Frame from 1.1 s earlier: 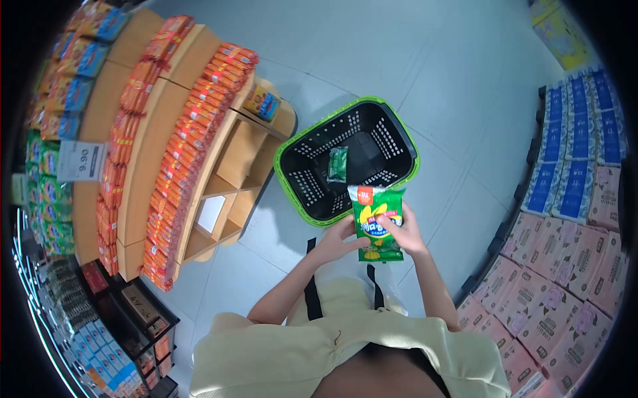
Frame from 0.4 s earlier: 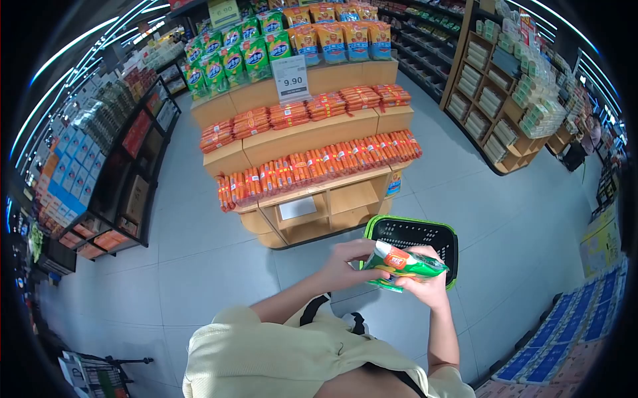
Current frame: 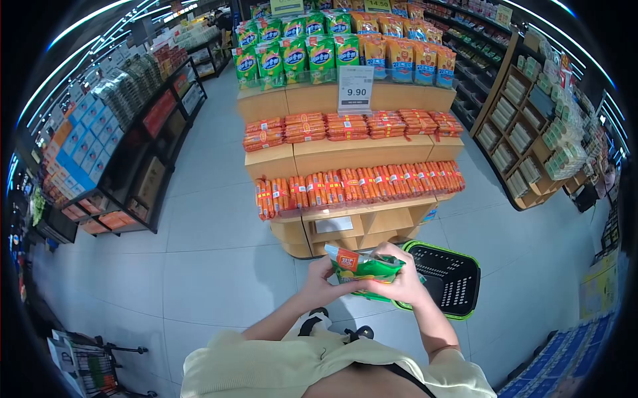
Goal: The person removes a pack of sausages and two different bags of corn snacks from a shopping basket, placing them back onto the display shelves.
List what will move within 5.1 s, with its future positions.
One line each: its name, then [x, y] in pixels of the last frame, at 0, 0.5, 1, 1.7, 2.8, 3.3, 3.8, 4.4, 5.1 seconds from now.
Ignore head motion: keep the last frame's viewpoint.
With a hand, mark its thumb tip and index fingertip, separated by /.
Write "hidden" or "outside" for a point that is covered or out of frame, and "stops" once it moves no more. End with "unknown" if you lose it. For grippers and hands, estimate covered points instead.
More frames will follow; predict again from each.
green corn sausage bag: [365, 271] [286, 200] [310, 118] [296, 53] [295, 59] stops
left hand: [359, 286]/[357, 262] [277, 202]/[270, 183] [305, 126]/[296, 115] [282, 56]/[279, 50] [290, 67]/[283, 67] [288, 66]/[279, 52] [306, 140]/[308, 138] [318, 186]/[321, 185] [389, 282]/[390, 284]
right hand: [362, 284]/[373, 260] [295, 226]/[292, 199] [321, 129]/[318, 118] [296, 60]/[300, 54] [301, 64]/[308, 48] [308, 86]/[314, 75] [346, 160]/[345, 160] [306, 201]/[302, 203] [372, 304]/[353, 302]

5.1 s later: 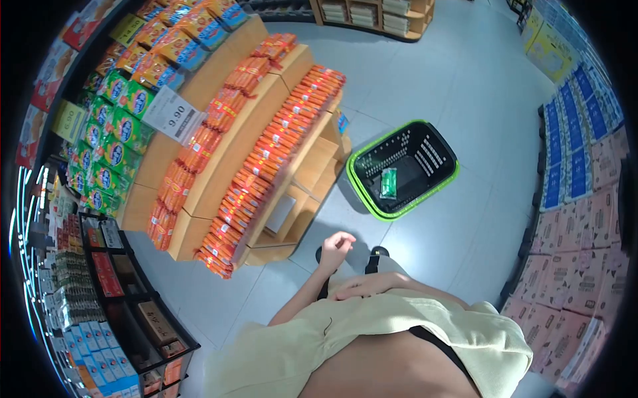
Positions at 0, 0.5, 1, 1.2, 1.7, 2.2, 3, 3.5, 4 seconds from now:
green corn sausage bag: [389, 183] [389, 183] [389, 183] [389, 183] [389, 183] [389, 183] [405, 176] [453, 158] [466, 178]
left hand: [350, 239]/[353, 240] [372, 224]/[374, 222] [386, 175]/[388, 174] [394, 183]/[395, 182] [399, 195]/[398, 194] [384, 192]/[381, 193] [401, 177]/[404, 182] [441, 169]/[440, 178] [469, 198]/[458, 193]
right hand: [339, 300]/[326, 308] [425, 209]/[417, 213] [433, 172]/[429, 175] [442, 176]/[438, 179] [451, 180]/[449, 182] [420, 181]/[422, 182] [420, 181]/[422, 168] [450, 173]/[448, 164] [461, 162]/[449, 166]

